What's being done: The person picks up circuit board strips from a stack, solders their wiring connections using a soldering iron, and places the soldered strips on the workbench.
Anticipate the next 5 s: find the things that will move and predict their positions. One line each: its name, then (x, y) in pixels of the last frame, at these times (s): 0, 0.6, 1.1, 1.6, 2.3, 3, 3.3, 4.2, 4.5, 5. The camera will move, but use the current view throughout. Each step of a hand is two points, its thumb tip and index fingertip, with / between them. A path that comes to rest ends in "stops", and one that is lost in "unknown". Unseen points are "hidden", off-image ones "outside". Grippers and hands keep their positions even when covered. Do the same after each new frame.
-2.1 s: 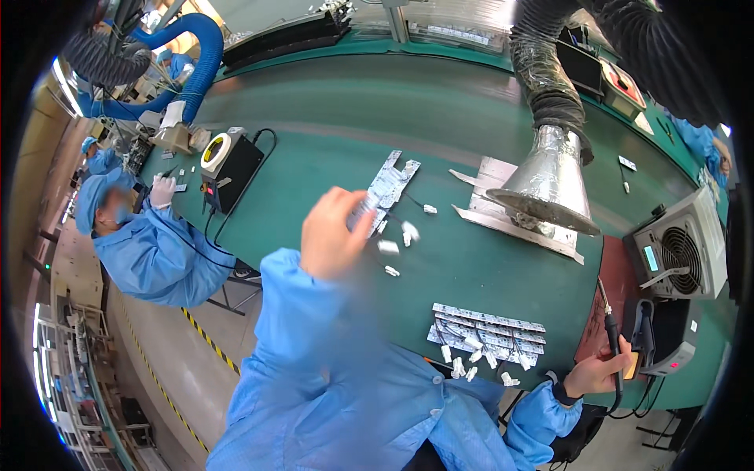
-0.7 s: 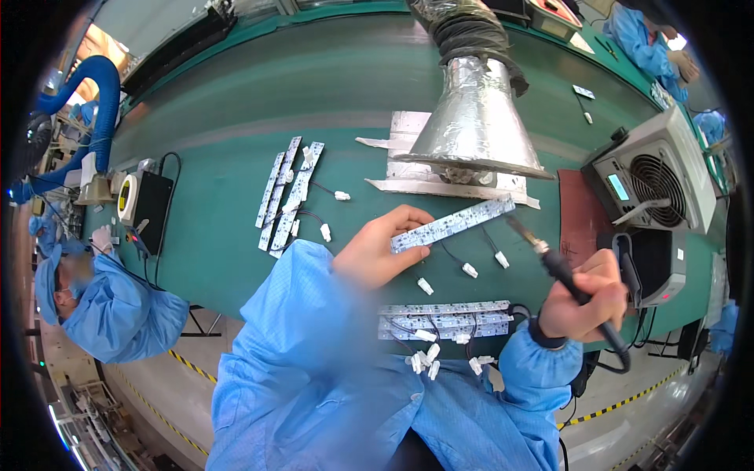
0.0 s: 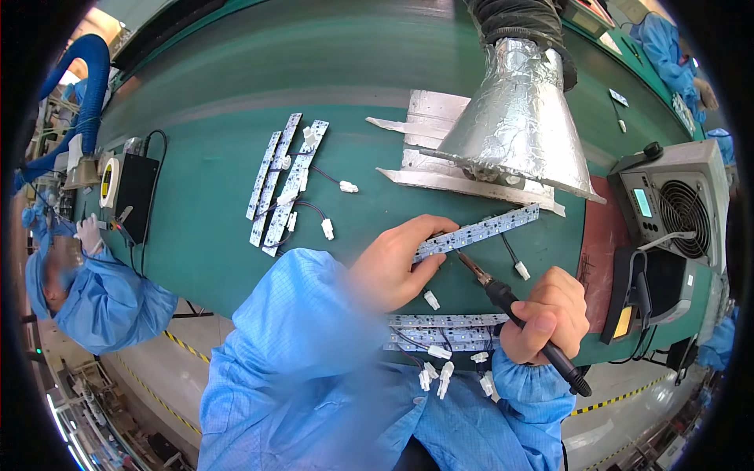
black soldering iron: (516, 309) (512, 306) (525, 306) (587, 281) (593, 285) (593, 285) (590, 284) (560, 284) stops
right hand: (542, 305)/(526, 311) (536, 299)/(523, 308) (561, 310)/(536, 309) (637, 277)/(609, 298) (644, 287)/(610, 295) (646, 286)/(611, 294) (643, 285)/(610, 297) (598, 275)/(569, 281) stops

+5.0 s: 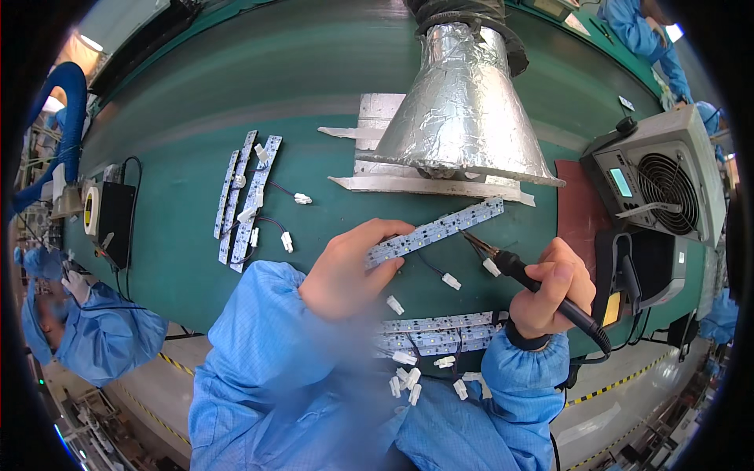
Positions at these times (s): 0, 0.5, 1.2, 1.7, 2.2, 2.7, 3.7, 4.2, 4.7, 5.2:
black soldering iron: (525, 277) (524, 277) (561, 252) (561, 254) (581, 250) (597, 247) (590, 235) stops
LED circuit strip with wires: (435, 231) (436, 230) (437, 229) (438, 228) (438, 229) (441, 233) (186, 177) (223, 183) (224, 178) (226, 177)
right hand: (562, 263)/(537, 272) (559, 260)/(536, 272) (599, 232)/(572, 251) (596, 231)/(570, 248) unknown

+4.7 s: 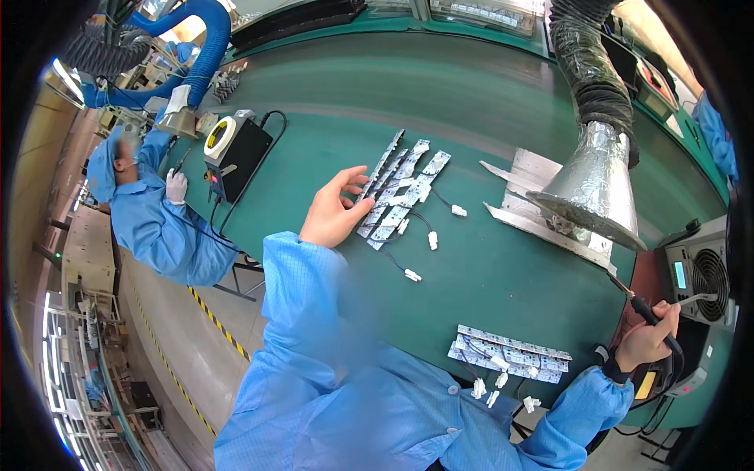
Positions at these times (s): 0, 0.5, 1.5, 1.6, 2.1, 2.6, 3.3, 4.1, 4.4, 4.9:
black soldering iron: (646, 312) (647, 313) (656, 323) (659, 326) (654, 321) (646, 317) (651, 322) (645, 337) (639, 343) (605, 342)
LED circuit strip with wires: (379, 167) (382, 167) (382, 168) (381, 174) (392, 177) (388, 183) stops
LED circuit strip with wires: (514, 343) (514, 343) (514, 343) (514, 343) (514, 343) (522, 345) (523, 330) (528, 263) (526, 265) (549, 271)
left hand: (370, 203)/(364, 170) (370, 201)/(364, 172) (368, 200)/(369, 185) (375, 202)/(372, 183) (385, 207)/(383, 189) (497, 338)/(506, 314) (504, 326)/(502, 317) (495, 276)/(507, 255) (494, 276)/(505, 256) (514, 280)/(526, 258)
right hand: (674, 310)/(661, 309) (678, 312)/(664, 313) (692, 316)/(675, 325) (693, 324)/(678, 328) (687, 317)/(668, 339) (677, 313)/(660, 321) (673, 319)/(657, 329) (661, 310)/(637, 316) (654, 315)/(633, 317) (633, 345)/(611, 351)

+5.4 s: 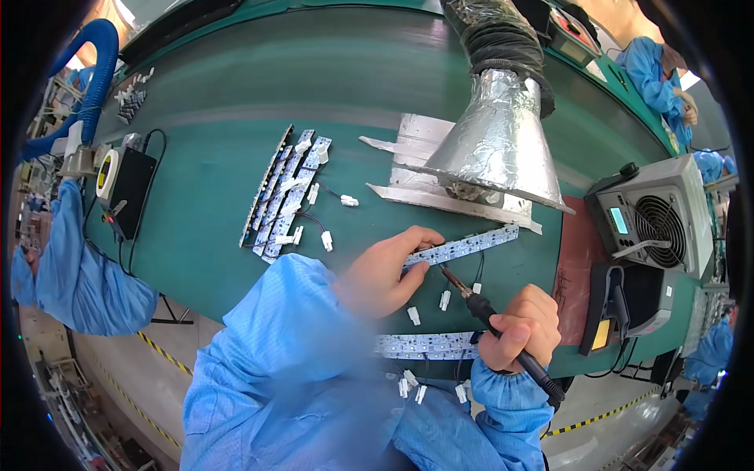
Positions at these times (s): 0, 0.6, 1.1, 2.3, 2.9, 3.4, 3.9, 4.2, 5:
black soldering iron: (492, 321) (491, 319) (493, 315) (532, 291) (565, 277) (562, 274) (562, 275) (587, 271) (579, 270)
LED circuit strip with wires: (461, 247) (461, 247) (461, 247) (463, 247) (468, 245) (473, 244) (475, 244) (471, 252) (258, 186)
left hand: (423, 265)/(435, 240) (423, 265)/(436, 243) (422, 267)/(437, 244) (421, 271)/(439, 243) (419, 272)/(436, 244) (420, 272)/(436, 244) (420, 272)/(436, 244) (421, 274)/(437, 246) (247, 211)/(249, 188)
right hand: (516, 317)/(504, 326) (511, 308)/(502, 319) (523, 308)/(510, 317) (563, 277)/(540, 289) (599, 264)/(573, 277) (596, 258)/(570, 273) (595, 259)/(571, 274) (623, 265)/(598, 274) (614, 260)/(590, 267)

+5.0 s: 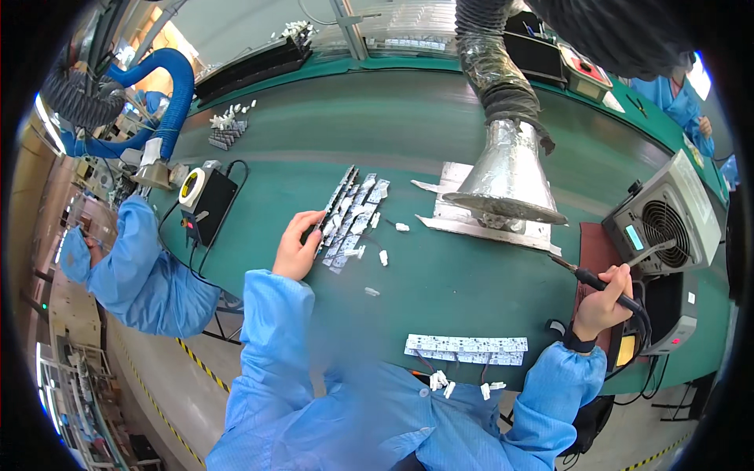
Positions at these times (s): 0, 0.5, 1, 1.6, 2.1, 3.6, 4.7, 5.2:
LED circuit strip with wires: (339, 210) (351, 210) (393, 146) (449, 109) stops
LED circuit strip with wires: (333, 205) (369, 206) (398, 143) (444, 108) stops
LED circuit strip with wires: (467, 344) (467, 344) (467, 344) (467, 344) (473, 341) (489, 332) (484, 320) (482, 318)
LED circuit strip with wires: (344, 214) (354, 216) (397, 149) (456, 112) stops
LED circuit strip with wires: (349, 219) (356, 220) (402, 151) (462, 114) stops
LED circuit strip with wires: (359, 225) (367, 224) (409, 156) (469, 118) stops
left hand: (317, 232)/(320, 214) (345, 283)/(351, 231) (386, 186)/(386, 153) (351, 161)/(348, 157) (434, 351)/(444, 328) (438, 336)/(456, 319) (446, 332)/(459, 311) (442, 330)/(455, 311)

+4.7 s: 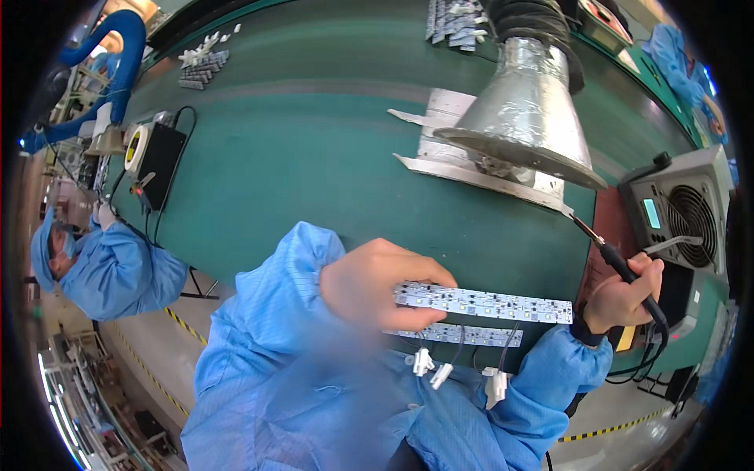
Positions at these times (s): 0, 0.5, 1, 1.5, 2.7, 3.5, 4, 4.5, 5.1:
black soldering iron: (620, 265) (618, 265) (618, 265) (617, 260) (596, 274) (601, 274) (583, 290) (531, 314) (519, 312)
LED circuit strip with wires: (481, 303) (479, 300) (481, 305) (481, 298) (473, 253) (479, 253) (477, 255) (477, 238) (482, 238)
left hand: (432, 316)/(449, 289) (428, 313)/(444, 287) (427, 317)/(445, 292) (431, 311)/(448, 286) (442, 268)/(449, 241) (438, 268)/(441, 254) (441, 267)/(444, 240) (442, 259)/(447, 228) (441, 256)/(452, 229)
right hand: (658, 260)/(632, 269) (656, 260)/(633, 265) (658, 259)/(634, 266) (656, 259)/(633, 262) (641, 276)/(612, 295) (649, 276)/(617, 295) (629, 303)/(601, 311) (568, 333)/(545, 320) (553, 319)/(533, 322)

